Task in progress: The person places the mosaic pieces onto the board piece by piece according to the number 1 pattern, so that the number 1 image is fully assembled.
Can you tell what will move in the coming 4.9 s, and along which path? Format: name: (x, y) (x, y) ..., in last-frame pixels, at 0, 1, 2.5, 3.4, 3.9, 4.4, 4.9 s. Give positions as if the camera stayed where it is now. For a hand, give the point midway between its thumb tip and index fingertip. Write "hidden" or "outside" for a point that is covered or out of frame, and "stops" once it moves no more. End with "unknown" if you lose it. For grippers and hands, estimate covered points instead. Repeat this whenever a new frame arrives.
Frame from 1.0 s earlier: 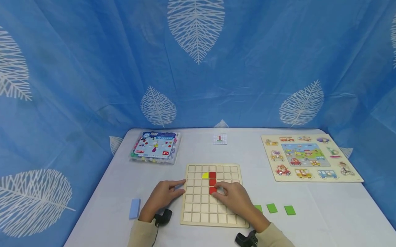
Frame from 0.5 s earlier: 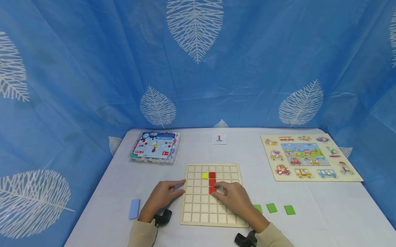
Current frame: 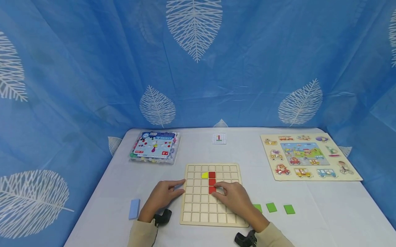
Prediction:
green square tile: (289, 209) (289, 209) (289, 209) (289, 207) (288, 206) (271, 195) (245, 192)
right hand: (214, 192) (248, 196) (293, 210) (293, 210) (291, 208) (274, 198) (247, 195)

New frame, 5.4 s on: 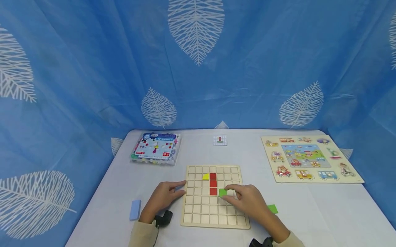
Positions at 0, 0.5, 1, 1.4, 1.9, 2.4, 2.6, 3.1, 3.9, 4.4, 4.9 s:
green square tile: (223, 193) (211, 193) (206, 198) stops
right hand: (224, 195) (212, 195) (206, 200) (206, 201) (207, 202) (211, 200) (217, 201) (243, 202) (276, 208) stops

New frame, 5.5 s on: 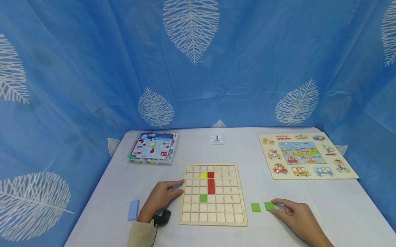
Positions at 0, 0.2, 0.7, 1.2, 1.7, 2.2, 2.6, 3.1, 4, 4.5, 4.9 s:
green square tile: (269, 205) (268, 205) (261, 203) (248, 203) (229, 203) (216, 201) (212, 198) stops
right hand: (273, 207) (272, 207) (265, 206) (251, 206) (232, 206) (218, 203) (214, 201) (213, 201) (214, 200) (231, 201) (254, 207)

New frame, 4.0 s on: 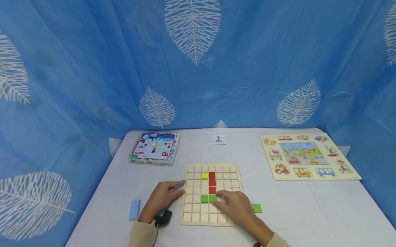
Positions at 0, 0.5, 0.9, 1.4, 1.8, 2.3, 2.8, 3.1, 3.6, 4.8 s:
green square tile: (257, 209) (257, 209) (257, 209) (257, 209) (257, 209) (257, 207) (257, 207) (257, 206) (251, 206) (225, 199)
right hand: (215, 200) (232, 202) (255, 208) (263, 209) (259, 210) (261, 210) (261, 210) (261, 210) (254, 209) (228, 201)

